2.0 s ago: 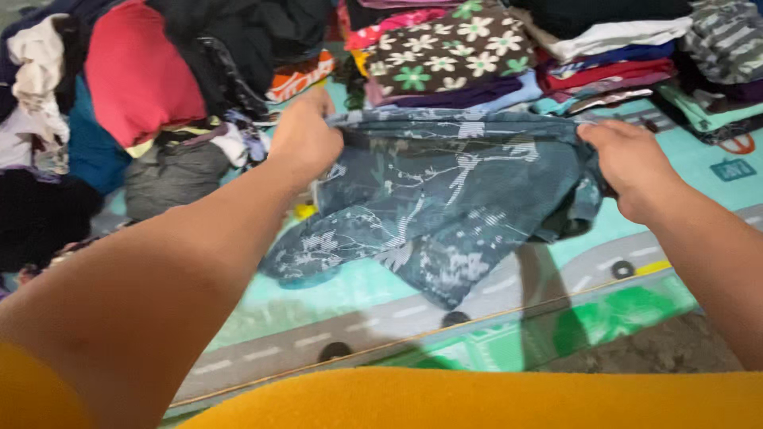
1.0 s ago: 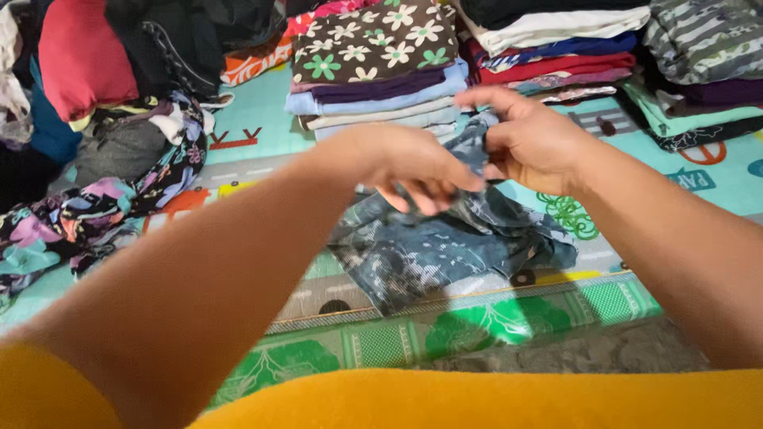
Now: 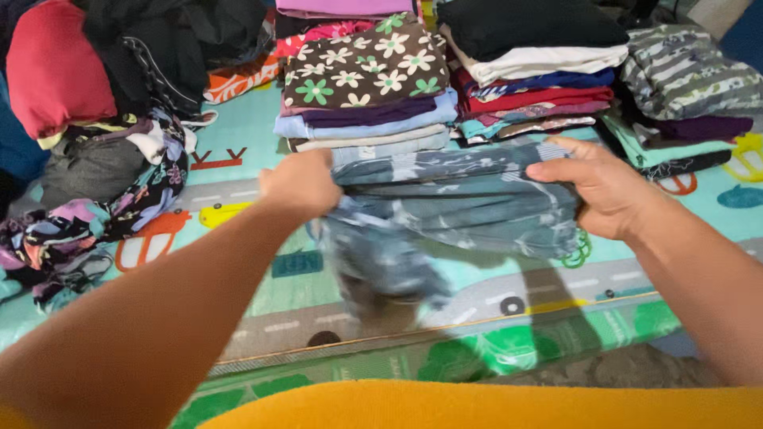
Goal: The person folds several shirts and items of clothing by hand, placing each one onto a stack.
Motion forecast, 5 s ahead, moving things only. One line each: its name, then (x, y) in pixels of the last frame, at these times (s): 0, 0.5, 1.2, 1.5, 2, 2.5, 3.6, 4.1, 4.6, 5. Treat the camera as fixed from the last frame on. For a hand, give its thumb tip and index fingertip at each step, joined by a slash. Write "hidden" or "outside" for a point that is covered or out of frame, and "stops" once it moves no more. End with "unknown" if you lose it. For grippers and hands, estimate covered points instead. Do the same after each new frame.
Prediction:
blue-gray leaf-print tank top: (441, 209) (481, 161) (478, 166) (457, 153) (488, 189) (514, 225) (451, 231) (440, 235) (444, 242) (452, 253)
left hand: (327, 196)/(328, 171) (330, 157)/(323, 151) (280, 142)/(259, 134) (244, 109)/(238, 112) (312, 198)/(289, 180) (321, 187)/(337, 203) (277, 133)/(290, 146) (282, 186)/(286, 184) (282, 198)/(284, 194) (269, 219)/(279, 194)
right hand: (533, 171)/(524, 153) (649, 97)/(640, 88) (650, 90)/(665, 86) (663, 79)/(645, 61) (641, 182)/(639, 162) (645, 101)/(627, 129) (588, 98)/(562, 118) (537, 134)/(532, 127) (553, 136)/(572, 129) (599, 158)/(598, 149)

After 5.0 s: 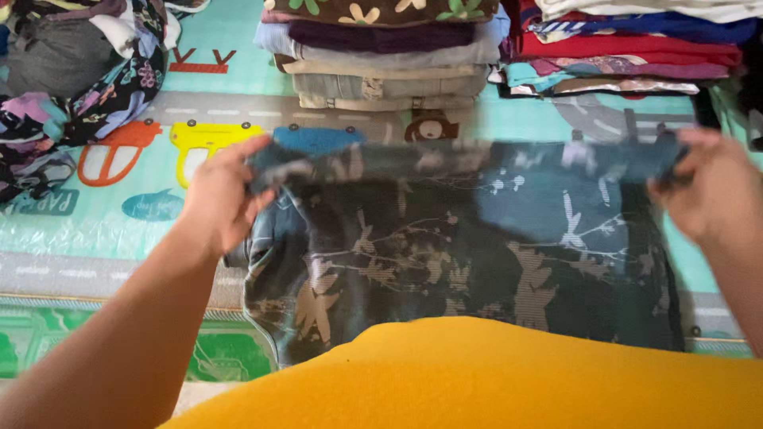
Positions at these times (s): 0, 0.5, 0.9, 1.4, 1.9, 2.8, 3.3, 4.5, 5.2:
blue-gray leaf-print tank top: (465, 244) (451, 265) (436, 257) (439, 255) (438, 249) (441, 204) (453, 218) (457, 220) (427, 188)
left hand: (248, 172)/(265, 141) (225, 223)/(214, 208) (223, 225)/(213, 225) (149, 185)/(116, 174) (236, 187)/(226, 175) (270, 218)/(228, 211) (306, 273)/(271, 277) (235, 243)/(246, 228) (262, 167)/(271, 168)
right hand: (688, 153)/(691, 140) (587, 203)/(600, 169) (542, 210)/(545, 174) (557, 206)/(563, 176) (625, 187)/(637, 169) (590, 259)/(597, 243) (634, 304)/(657, 284) (725, 268)/(710, 244) (628, 184)/(643, 157)

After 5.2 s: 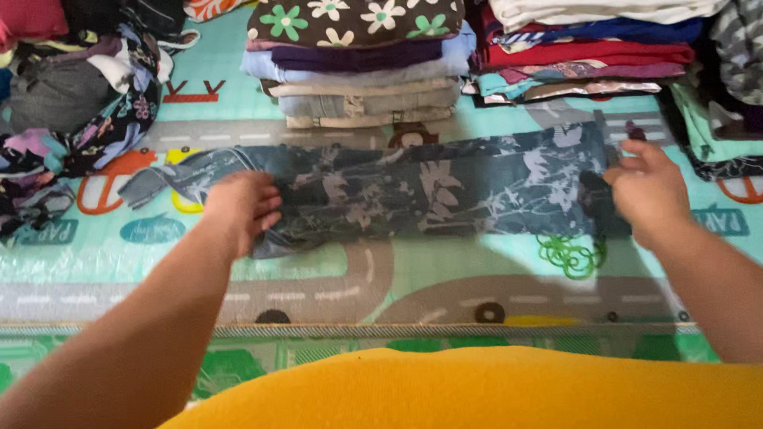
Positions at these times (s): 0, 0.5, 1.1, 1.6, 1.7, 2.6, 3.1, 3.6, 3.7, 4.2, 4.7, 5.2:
blue-gray leaf-print tank top: (417, 191) (448, 194) (463, 203) (456, 201) (456, 195) (450, 193) (441, 194) (432, 192) (440, 196) (446, 200) (466, 208) (459, 207)
left hand: (262, 179)/(270, 180) (246, 215)/(234, 197) (320, 240)/(300, 217) (310, 223)/(300, 218) (302, 212)/(292, 207) (222, 202)/(227, 187) (221, 198)/(209, 182) (192, 196)/(182, 187) (213, 188)/(172, 173) (338, 215)/(334, 179) (338, 216)/(326, 181) (273, 195)/(259, 176)
right hand: (609, 177)/(623, 152) (637, 205)/(668, 208) (478, 219)/(491, 178) (485, 216)/(500, 176) (484, 215)/(499, 175) (489, 210)/(505, 170) (497, 211)/(516, 172) (499, 208)/(518, 170) (499, 210)/(518, 170) (589, 215)/(612, 185) (644, 201)/(686, 190) (657, 209)/(687, 199)

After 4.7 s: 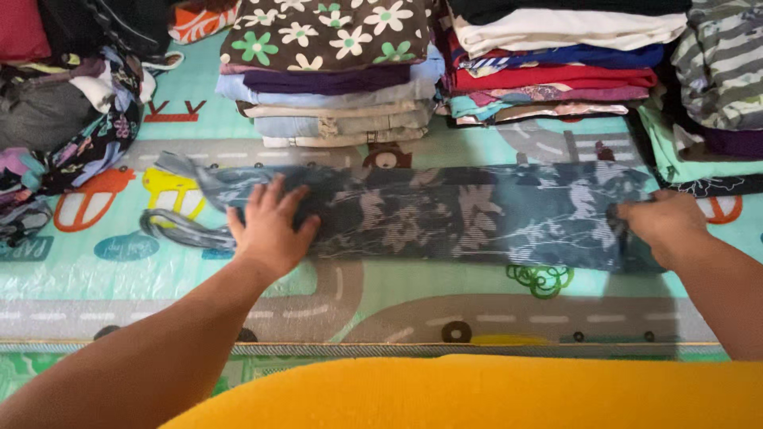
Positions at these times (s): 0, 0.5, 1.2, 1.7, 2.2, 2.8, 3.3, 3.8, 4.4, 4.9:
blue-gray leaf-print tank top: (441, 214) (443, 213) (460, 212) (467, 218) (455, 218) (464, 217) (427, 211) (391, 195) (377, 202) (397, 214)
left hand: (311, 222)/(300, 186) (243, 201)/(230, 182) (225, 149)/(221, 145) (300, 199)/(296, 188) (445, 164)/(440, 173) (487, 180)/(455, 183) (455, 156)/(435, 136) (314, 152)/(291, 81) (249, 195)/(251, 159) (286, 211)/(277, 172)
right hand: (614, 208)/(653, 198) (627, 216)/(656, 207) (637, 217)/(673, 197) (637, 209)/(668, 200) (522, 162)/(526, 139) (537, 209)/(538, 201) (564, 185)/(569, 172) (482, 195)/(498, 173) (406, 204)/(408, 170) (392, 217)/(400, 182)

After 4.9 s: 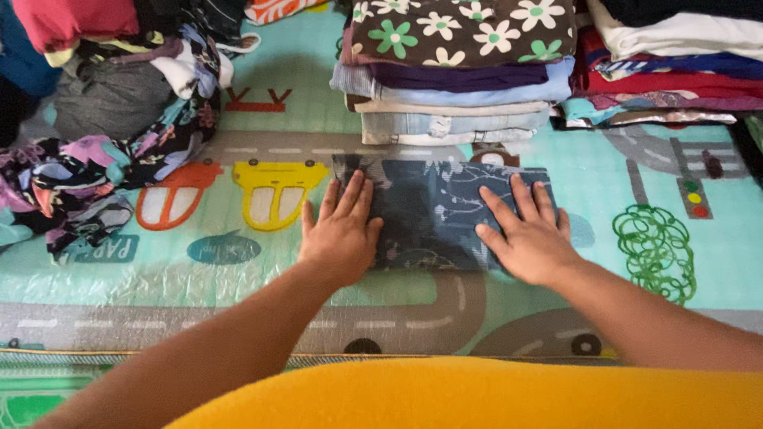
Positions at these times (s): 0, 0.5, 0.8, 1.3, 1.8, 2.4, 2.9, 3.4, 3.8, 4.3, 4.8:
blue-gray leaf-print tank top: (435, 214) (447, 221) (479, 187) (618, 43) outside outside outside outside stops
left hand: (379, 221)/(366, 178) (375, 217)/(347, 214) (401, 172)/(385, 168) outside outside outside outside outside (115, 88)/(127, 100) (48, 146)/(32, 133) (33, 115)/(25, 111)
right hand: (482, 227)/(486, 190) (533, 218)/(540, 219) (589, 182)/(583, 173) outside outside outside outside outside (411, 7)/outside (295, 41)/(295, 18) (255, 71)/(254, 56)

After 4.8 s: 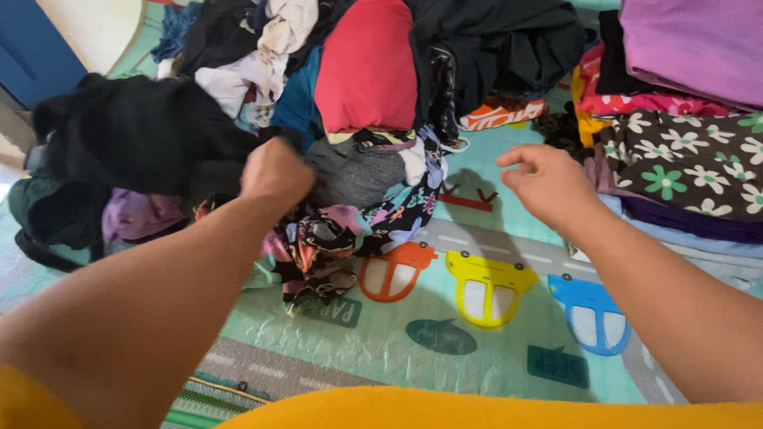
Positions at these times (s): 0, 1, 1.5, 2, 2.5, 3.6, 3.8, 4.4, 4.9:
black garment with straps: (149, 137) (540, 245) (623, 296) outside outside outside outside outside outside
left hand: (302, 169)/(291, 163) (436, 199)/(422, 178) (691, 205)/(668, 236) outside outside outside outside outside outside
right hand: (507, 177)/(504, 164) (693, 204)/(676, 209) outside outside outside outside outside outside outside

